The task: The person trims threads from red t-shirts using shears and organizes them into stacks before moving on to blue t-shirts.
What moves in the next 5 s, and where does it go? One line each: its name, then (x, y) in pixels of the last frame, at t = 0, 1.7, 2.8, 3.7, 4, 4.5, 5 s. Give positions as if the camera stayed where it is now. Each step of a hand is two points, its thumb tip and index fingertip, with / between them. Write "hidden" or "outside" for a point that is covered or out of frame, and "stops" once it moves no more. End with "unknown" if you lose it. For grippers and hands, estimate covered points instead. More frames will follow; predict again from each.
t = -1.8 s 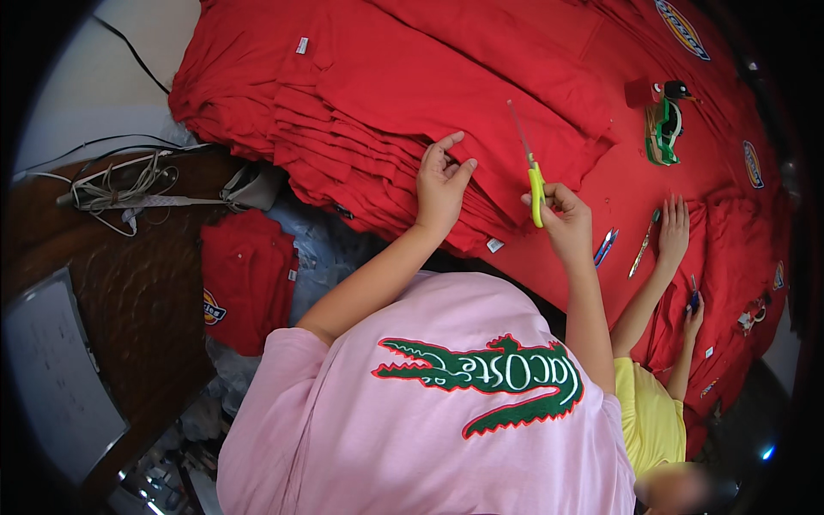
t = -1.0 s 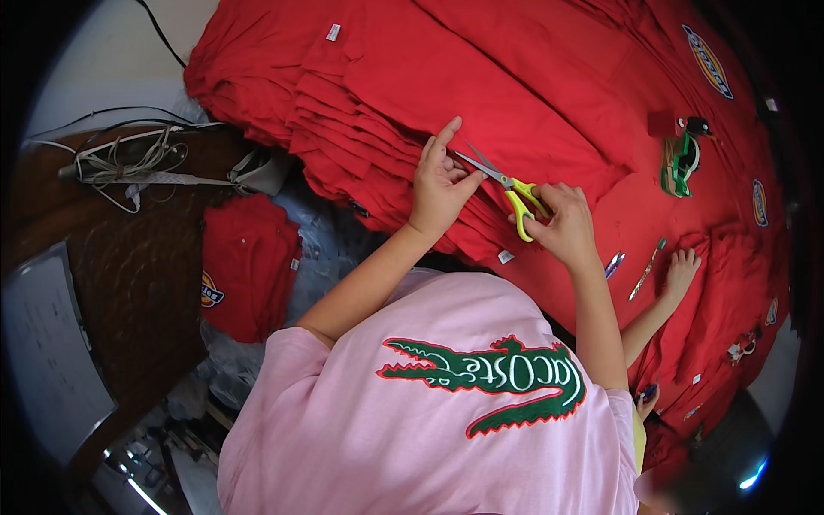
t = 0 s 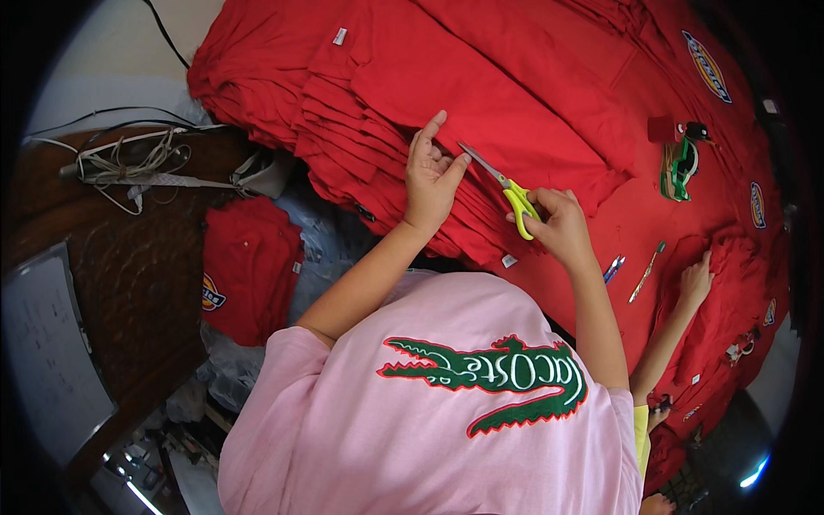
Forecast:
yellow-handled shears: (507, 185) (507, 159) (428, 114) (418, 106) (422, 110) (410, 99) (466, 100)
red t-shirt: (466, 95) (451, 91) (432, 74) (433, 73) (431, 73) (425, 67) (435, 74)
left hand: (466, 161)/(439, 113) (449, 156)/(436, 126) (391, 108)/(367, 65) (384, 99)/(359, 62) (383, 97)/(358, 63) (379, 92)/(347, 51) (376, 102)/(359, 72)
right hand: (521, 217)/(531, 204) (485, 185)/(513, 167) (437, 142)/(459, 126) (430, 135)/(451, 124) (432, 137)/(449, 132) (424, 127)/(439, 120) (450, 124)/(467, 119)

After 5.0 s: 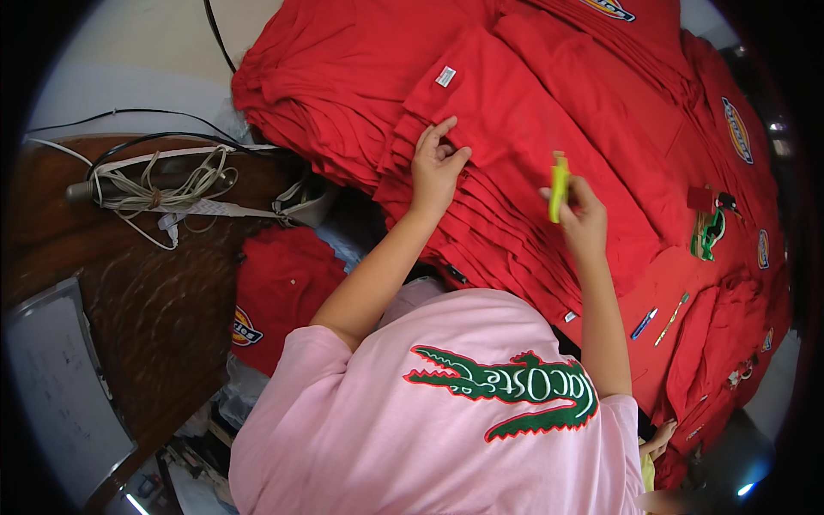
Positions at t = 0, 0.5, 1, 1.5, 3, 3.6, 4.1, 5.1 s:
yellow-handled shears: (560, 170) (621, 287) (552, 197) (536, 195) (661, 293) (613, 281) (711, 286) (615, 301)
red t-shirt: (530, 135) (537, 160) (541, 148) (540, 145) (543, 166) (542, 159) (609, 134) (609, 134)
left hand: (466, 153)/(451, 117) (437, 146)/(436, 132) (511, 172)/(501, 135) (505, 178)/(494, 130) (432, 137)/(430, 103) (407, 90)/(407, 88) (553, 116)/(558, 112) (587, 257)/(593, 227)
right hand: (545, 192)/(556, 187) (596, 295)/(629, 287) (554, 235)/(571, 219) (549, 231)/(561, 212) (628, 286)/(649, 289) (599, 299)/(604, 294) (685, 277)/(686, 273) (603, 327)/(613, 322)

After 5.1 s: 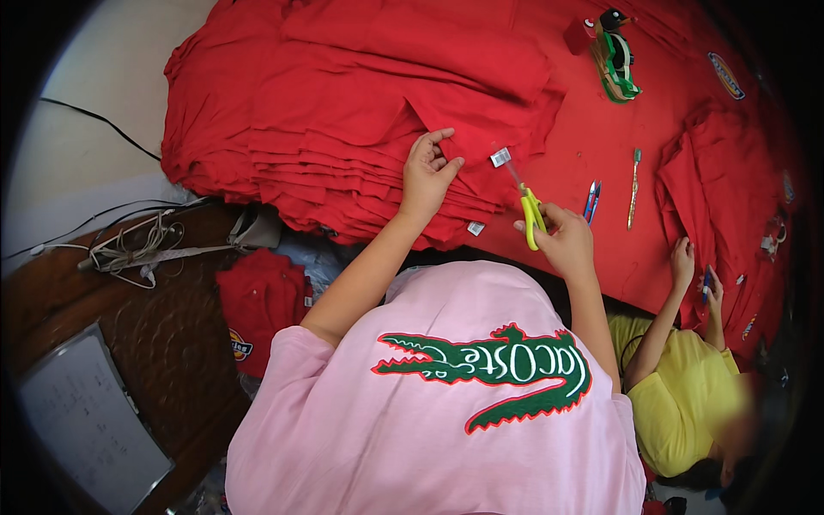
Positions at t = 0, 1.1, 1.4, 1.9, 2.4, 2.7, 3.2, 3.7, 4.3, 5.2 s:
yellow-handled shears: (525, 193) (525, 177) (501, 187) (514, 185) (500, 182) (498, 182) (498, 187) (495, 181) (488, 174) (476, 172)
red t-shirt: (412, 106) (408, 105) (407, 105) (406, 105) (406, 100) (404, 100) (402, 97) (399, 99) stops
left hand: (461, 161)/(449, 130) (451, 153)/(447, 134) (458, 158)/(452, 131) (463, 156)/(452, 122) (466, 162)/(453, 118) (469, 166)/(451, 116) (463, 158)/(449, 115) (463, 166)/(440, 118) (459, 167)/(432, 116) (444, 162)/(414, 119)
right hand: (520, 226)/(541, 218) (519, 214)/(542, 206) (507, 219)/(525, 205) (513, 216)/(534, 208) (499, 218)/(528, 214) (494, 218)/(523, 215) (497, 224)/(519, 222) (495, 215)/(520, 215) (491, 208)/(515, 205) (486, 201)/(499, 195)

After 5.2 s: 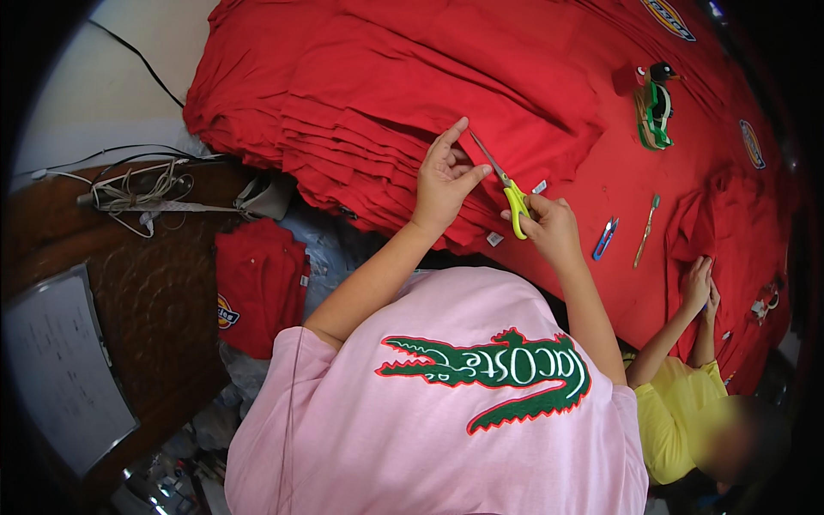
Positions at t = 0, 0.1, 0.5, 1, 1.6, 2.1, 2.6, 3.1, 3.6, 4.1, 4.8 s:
yellow-handled shears: (507, 184) (506, 186) (495, 174) (487, 167) (478, 160) (472, 150) (459, 138) (451, 133) (454, 137) (452, 134) (448, 131)
red t-shirt: (448, 98) (446, 97) (444, 95) (440, 91) (434, 87) (425, 80) (416, 79) (407, 82) stops
left hand: (481, 169)/(461, 120) (472, 162)/(454, 119) (472, 165)/(448, 115) (459, 153)/(431, 107) (440, 140)/(416, 103) (436, 137)/(407, 100) (429, 132)/(396, 94) (419, 127)/(385, 90) (407, 124)/(379, 95) (409, 124)/(375, 90) (400, 117)/(373, 92)
right hand: (512, 215)/(524, 211) (511, 216)/(521, 214) (496, 205)/(518, 201) (494, 199)/(513, 197) (484, 189)/(506, 183) (477, 180)/(499, 180) (468, 167)/(491, 161) (461, 162)/(479, 151) (461, 167)/(487, 156) (460, 163)/(484, 151) (459, 159)/(477, 152)

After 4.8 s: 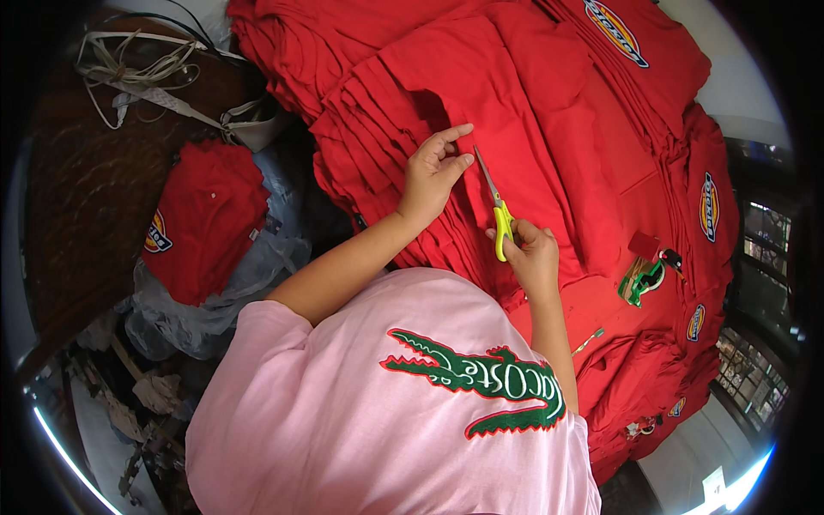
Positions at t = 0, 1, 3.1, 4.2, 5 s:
yellow-handled shears: (498, 203) (493, 187) (510, 261) (511, 282) (639, 346)
red t-shirt: (503, 139) (502, 136) (487, 135) (489, 149) (579, 168)
left hand: (469, 163)/(462, 121) (464, 155)/(460, 116) (406, 64)/(381, 27) (367, 46)/(375, 36) (510, 90)/(517, 88)
right hand: (492, 236)/(509, 238) (485, 221)/(508, 219) (505, 272)/(516, 269) (502, 297)/(517, 296) (618, 331)/(623, 330)

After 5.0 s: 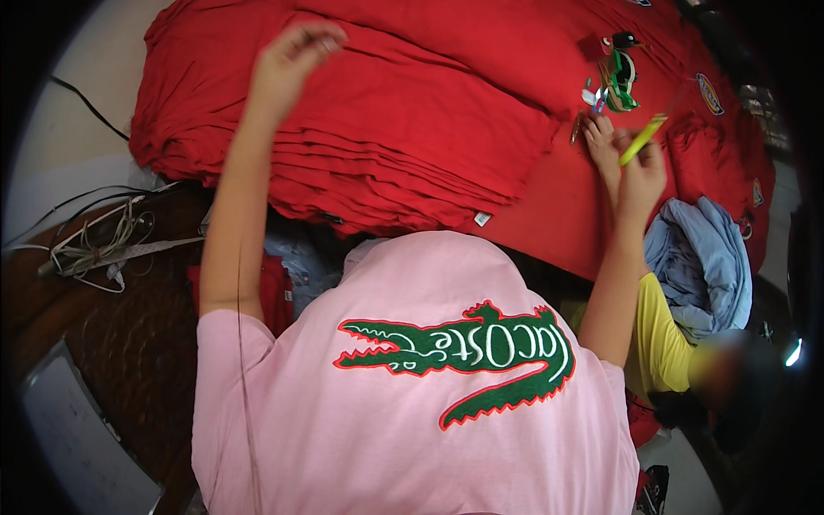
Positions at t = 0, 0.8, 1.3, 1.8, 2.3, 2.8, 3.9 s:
yellow-handled shears: (650, 130) (517, 166) (491, 156) (478, 146) (480, 149) (469, 143) (483, 128)
red t-shirt: (406, 103) (404, 97) (403, 87) (396, 81) (392, 83) (391, 87) (375, 101)
left hand: (327, 40)/(332, 34) (419, 122)/(413, 102) (448, 132)/(431, 96) (449, 139)/(426, 91) (440, 129)/(418, 91) (440, 135)/(411, 93) (443, 159)/(410, 124)
right hand: (619, 133)/(624, 129) (517, 197)/(519, 194) (504, 188)/(514, 172) (493, 179)/(504, 162) (493, 180)/(502, 169) (484, 176)/(494, 162) (472, 161)/(484, 151)

